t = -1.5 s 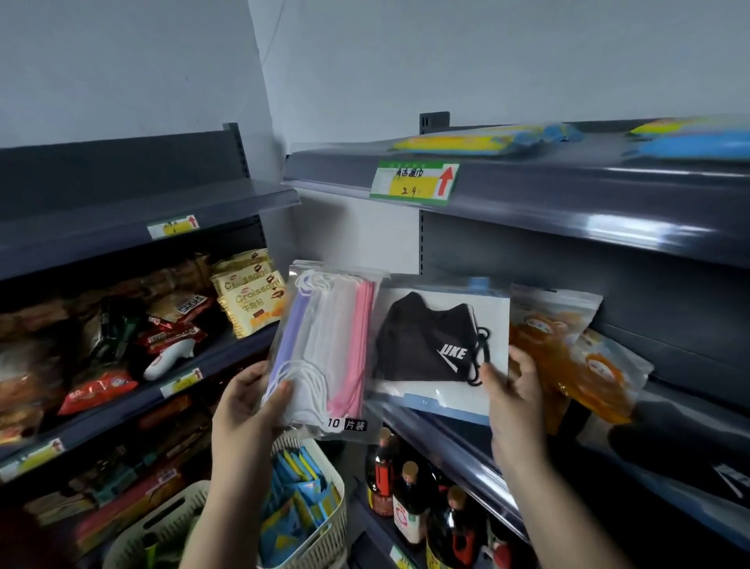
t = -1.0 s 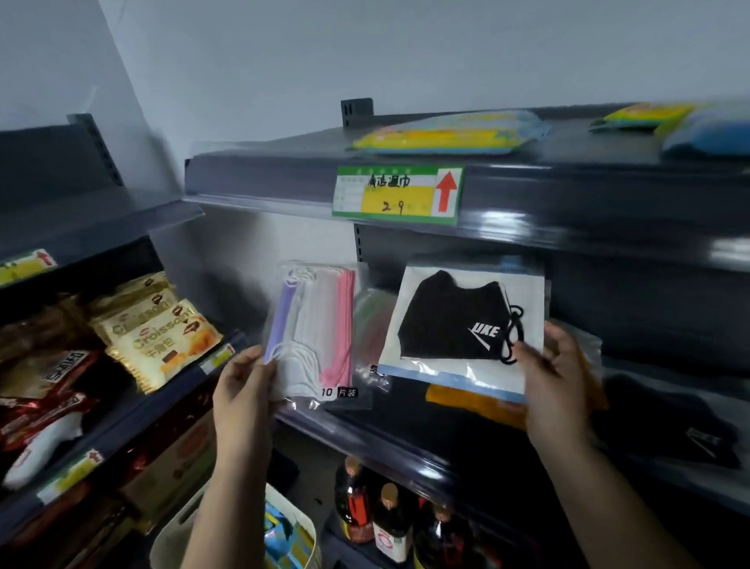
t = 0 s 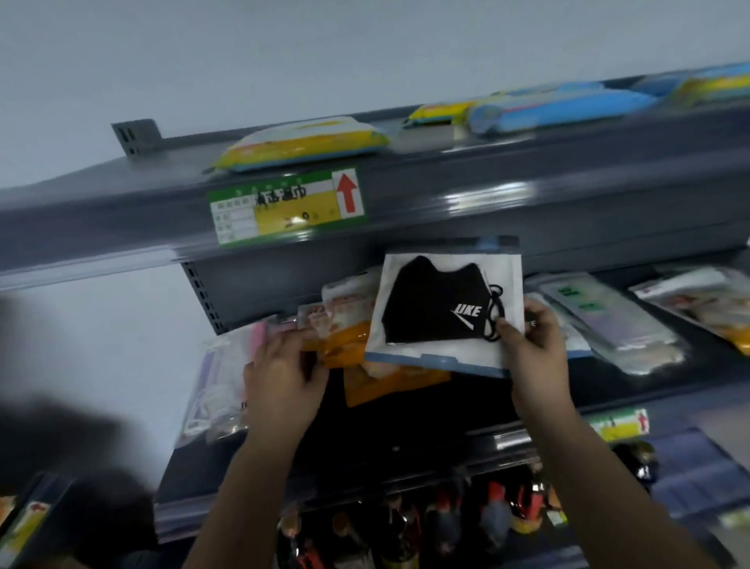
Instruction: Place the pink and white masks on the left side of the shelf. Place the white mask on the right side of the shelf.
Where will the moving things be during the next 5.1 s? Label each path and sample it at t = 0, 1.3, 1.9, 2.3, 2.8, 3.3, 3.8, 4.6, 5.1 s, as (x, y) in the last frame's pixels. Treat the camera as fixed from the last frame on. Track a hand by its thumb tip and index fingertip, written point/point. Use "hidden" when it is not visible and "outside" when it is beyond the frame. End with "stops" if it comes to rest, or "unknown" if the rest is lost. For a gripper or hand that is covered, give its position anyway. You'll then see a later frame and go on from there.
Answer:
black mask pack: (445, 307) (499, 320) stops
orange cartoon mask pack: hidden (729, 307) (729, 307) (729, 307) (735, 306) (734, 289) outside outside outside
white mask pack with green label: hidden outside outside outside outside outside outside (732, 303) (706, 282)
left hand: (322, 363)/(315, 340) (448, 351)/(439, 317) (618, 312)/(606, 281) (725, 325)/(704, 293) outside/(731, 307) outside/(715, 290) outside/(725, 277) outside/(724, 307) (743, 287)/(704, 279)
right hand: (497, 317)/(508, 302) (546, 306)/(546, 294) (668, 325)/(664, 299) outside outside outside outside outside outside

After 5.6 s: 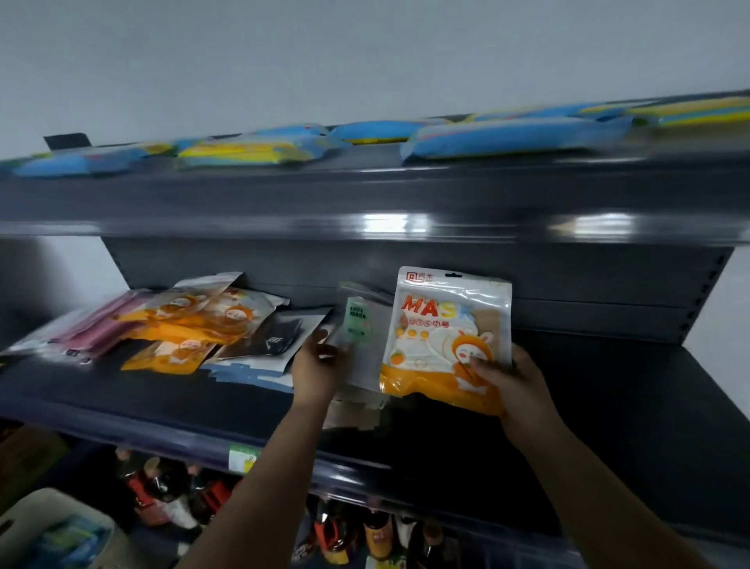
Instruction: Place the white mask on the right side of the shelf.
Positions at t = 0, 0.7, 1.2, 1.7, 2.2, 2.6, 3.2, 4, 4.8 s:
orange cartoon mask pack: (448, 339) (317, 362) (210, 368) (181, 308) (192, 307) (189, 304) stops
white mask pack with green label: (366, 340) (392, 352) (392, 352) (392, 352) (392, 352) (392, 352) (392, 352) (364, 357) (383, 358)
stack of white mask packs: (355, 408) (355, 408) (355, 408) (355, 408) (355, 408) (355, 408) (355, 408) (360, 398) (375, 399)
left hand: (348, 347)/(327, 329) (266, 417)/(247, 374) (142, 417)/(121, 384) (110, 346)/(104, 309) (128, 301)/(127, 282) (157, 324)/(165, 296) (292, 360)/(300, 328) (348, 386)/(334, 371) (351, 399)/(343, 367)
right hand: (467, 361)/(476, 341) (315, 393)/(337, 359) (165, 431)/(215, 364) (135, 345)/(178, 307) (155, 302)/(190, 291) (190, 322)/(210, 301) (327, 355)/(349, 337) (371, 378)/(393, 348) (384, 390)/(403, 368)

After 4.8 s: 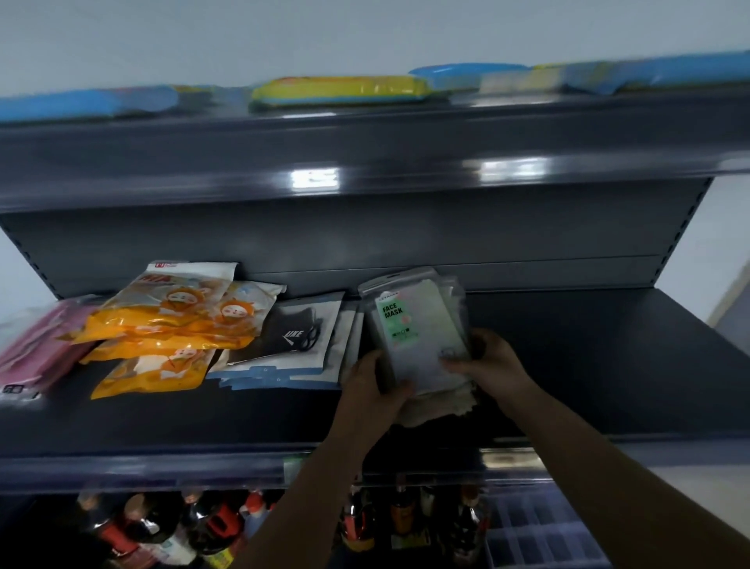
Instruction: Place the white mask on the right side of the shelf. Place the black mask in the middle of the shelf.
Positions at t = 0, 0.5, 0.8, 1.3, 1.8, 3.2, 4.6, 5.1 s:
white mask pack with green label: (416, 334) (476, 317) (535, 293) (546, 316) (541, 316) (547, 302) (600, 321) (613, 324)
stack of white mask packs: (428, 375) (519, 336) hidden hidden hidden hidden hidden hidden
left hand: (411, 379)/(387, 349) (493, 352)/(455, 317) (544, 343)/(496, 282) (588, 343)/(512, 272) (567, 353)/(502, 278) (569, 360)/(527, 305) (634, 316)/(597, 287) (392, 367)/(364, 337)
right hand: (439, 365)/(448, 340) (528, 367)/(550, 311) (567, 356)/(600, 285) (573, 369)/(623, 280) (574, 370)/(632, 279) (578, 373)/(622, 304) (629, 333)/(637, 285) (448, 360)/(438, 317)

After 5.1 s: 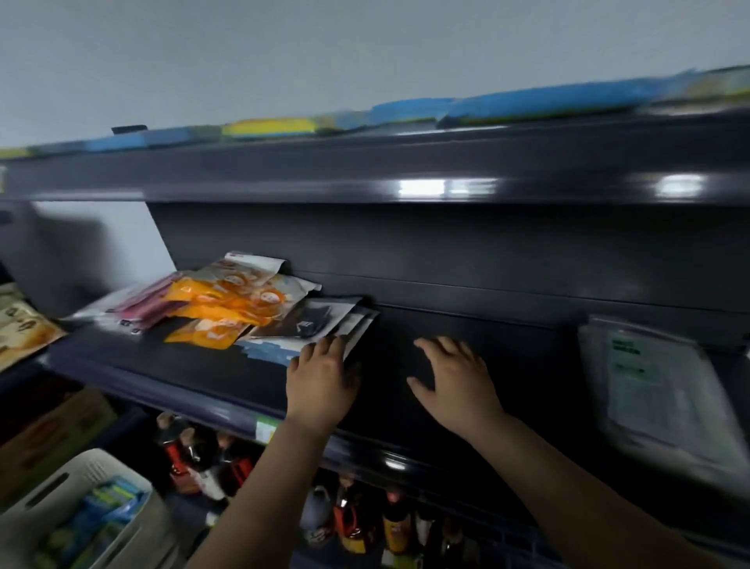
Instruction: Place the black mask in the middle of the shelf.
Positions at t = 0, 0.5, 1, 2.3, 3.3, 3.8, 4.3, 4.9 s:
black mask pack: (305, 321) (305, 321) (306, 327) (374, 328) (428, 351) (446, 348) (490, 362) (485, 360)
stack of black mask packs: (340, 334) (340, 334) (319, 354) (353, 366) hidden hidden hidden hidden
left hand: (358, 365)/(344, 334) (292, 352)/(292, 326) (293, 359)/(303, 331) (319, 341)/(312, 332) (359, 369)/(344, 318) (378, 379)/(364, 323) (445, 370)/(428, 357) (444, 349)/(421, 345)
right hand: (406, 369)/(413, 329) (317, 345)/(347, 324) (319, 344)/(355, 337) (376, 365)/(398, 327) (398, 385)/(444, 331) (421, 389)/(467, 333) (480, 377)/(525, 367) (486, 352)/(530, 343)

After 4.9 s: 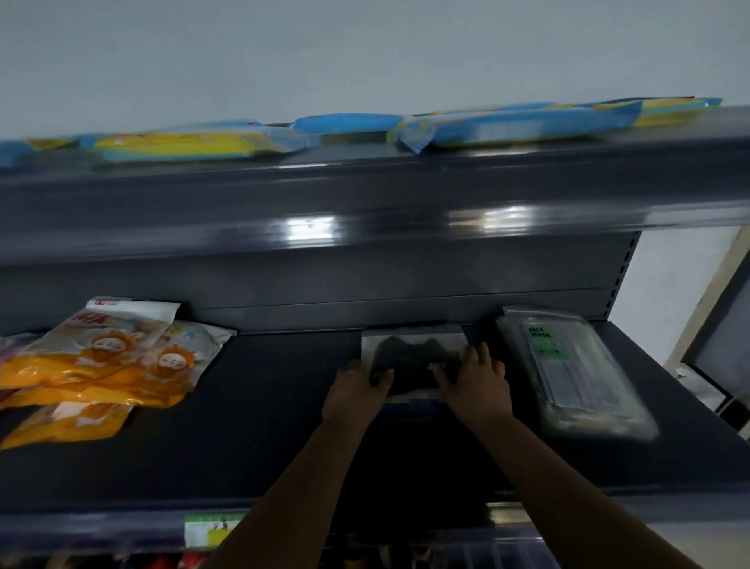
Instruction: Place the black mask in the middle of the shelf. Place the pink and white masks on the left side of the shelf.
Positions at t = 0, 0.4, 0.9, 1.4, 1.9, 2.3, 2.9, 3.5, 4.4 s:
left hand: (390, 370)/(363, 369) (222, 386)/(195, 350) outside outside outside outside outside outside outside
right hand: (433, 365)/(467, 347) (283, 369)/(288, 326) (56, 447)/(71, 408) outside outside outside outside outside outside

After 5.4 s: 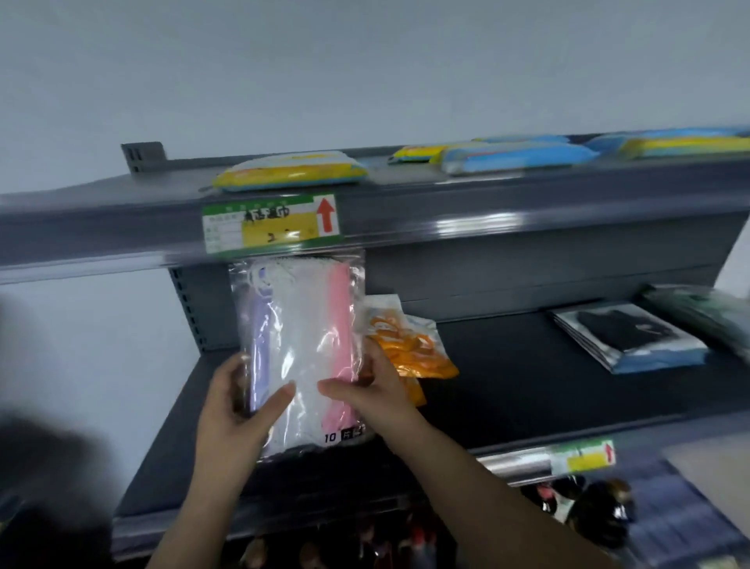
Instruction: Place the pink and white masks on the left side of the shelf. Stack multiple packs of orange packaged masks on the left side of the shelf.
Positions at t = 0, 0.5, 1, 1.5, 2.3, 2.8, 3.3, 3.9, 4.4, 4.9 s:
pink, white and purple mask pack: (300, 354) (487, 332) (511, 346) (501, 346) stops
orange cartoon mask pack: (387, 334) (387, 334) (387, 334) (365, 335) (342, 342) (321, 346) (334, 344) (290, 363) (286, 362) (292, 353)
pile of orange mask packs: (412, 366) (412, 366) (412, 366) (368, 382) (365, 390) (356, 398) (356, 404) (351, 390) (349, 388) (348, 402)
left hand: (294, 385)/(264, 354) (475, 356)/(460, 343) (519, 351)/(482, 352) (418, 349)/(390, 327) (317, 333)/(290, 338) (289, 341)/(283, 329) (297, 336)/(278, 333) (380, 340)/(358, 323) (335, 336)/(337, 326) (299, 338)/(277, 340)
right hand: (320, 390)/(338, 338) (505, 355)/(515, 329) (515, 355)/(528, 344) (441, 336)/(441, 314) (379, 319)/(397, 318) (351, 312)/(365, 313) (352, 320)/(360, 323) (474, 343)/(496, 317) (446, 339)/(472, 300) (315, 348)/(319, 327)

